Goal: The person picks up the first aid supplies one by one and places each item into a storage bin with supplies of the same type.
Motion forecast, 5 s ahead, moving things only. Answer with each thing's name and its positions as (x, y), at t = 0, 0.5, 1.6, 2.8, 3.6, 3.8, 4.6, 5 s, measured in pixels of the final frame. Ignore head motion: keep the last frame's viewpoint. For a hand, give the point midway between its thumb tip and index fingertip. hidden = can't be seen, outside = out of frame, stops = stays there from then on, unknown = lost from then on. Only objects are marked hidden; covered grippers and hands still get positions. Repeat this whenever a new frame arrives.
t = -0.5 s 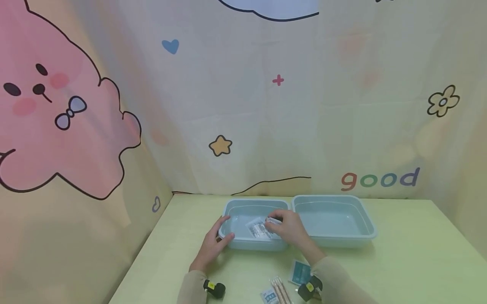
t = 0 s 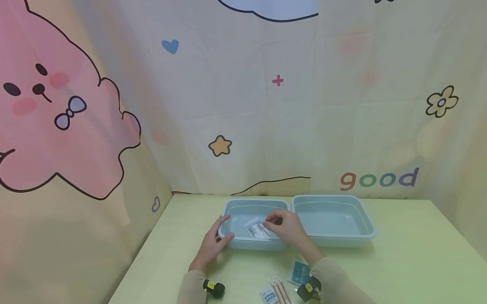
right hand: (266, 219) (266, 218) (267, 218) (279, 221) (291, 230) (292, 233) (297, 241) (298, 244)

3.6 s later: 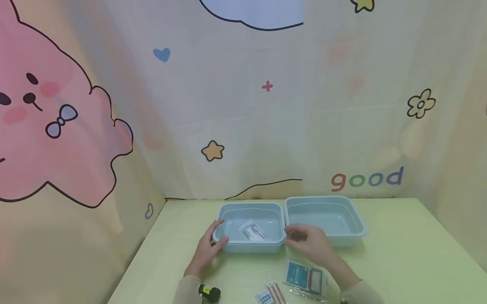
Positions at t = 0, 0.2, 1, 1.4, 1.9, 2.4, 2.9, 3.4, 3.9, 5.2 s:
teal and white flat packet: (304, 277) (304, 277) (304, 277) (304, 277) (304, 277) (304, 277) (304, 277) (304, 277) (301, 280) (296, 264)
right hand: (284, 231) (285, 233) (290, 241) (292, 244) (291, 247) (292, 252) (291, 255) (292, 264) (293, 265) (291, 252)

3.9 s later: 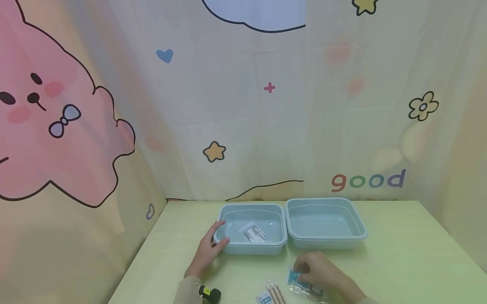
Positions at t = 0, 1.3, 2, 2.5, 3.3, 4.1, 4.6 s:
teal and white flat packet: (303, 281) (297, 265) (290, 252) (283, 243) (278, 232) (268, 222) (266, 220)
right hand: (294, 267) (292, 253) (286, 242) (279, 233) (274, 223) (266, 213) (265, 210)

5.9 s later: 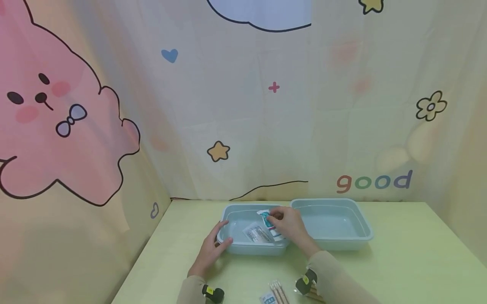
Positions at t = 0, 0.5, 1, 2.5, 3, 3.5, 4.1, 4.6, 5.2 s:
teal and white flat packet: (270, 224) (269, 224) (254, 238) stops
right hand: (269, 212) (269, 212) (269, 212) (272, 224) (266, 248) (263, 268) (262, 278) (264, 282) (267, 289)

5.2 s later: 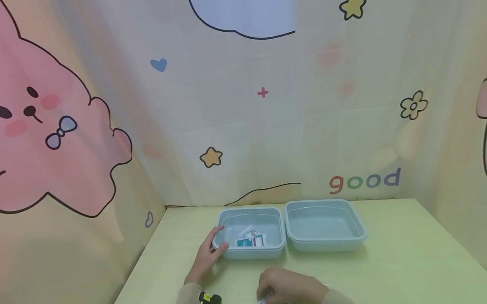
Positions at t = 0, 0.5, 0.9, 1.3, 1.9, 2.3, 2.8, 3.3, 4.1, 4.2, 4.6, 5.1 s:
small white sachet with blue print: (263, 301) (263, 303) (265, 303) outside outside (267, 303) (268, 302) (268, 293) (266, 279) (265, 278) (262, 266) (260, 259)
right hand: (263, 292) (261, 293) (262, 293) (262, 293) (262, 295) (263, 301) (265, 289) (266, 274) (265, 261) (264, 259) (263, 249) (262, 243)

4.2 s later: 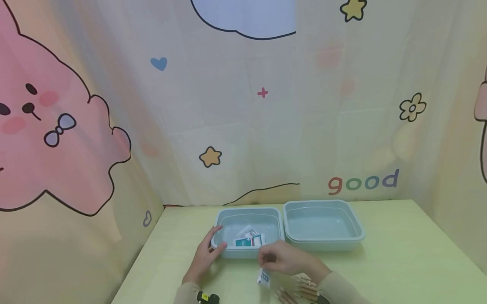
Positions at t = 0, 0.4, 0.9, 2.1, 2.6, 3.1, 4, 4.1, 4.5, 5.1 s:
small white sachet with blue print: (264, 278) (260, 266) (259, 259) (257, 249) (257, 247) (257, 242) (254, 235) (254, 234) (255, 232) (256, 236)
right hand: (263, 259) (262, 249) (261, 243) (261, 235) (260, 232) (260, 229) (258, 222) stops

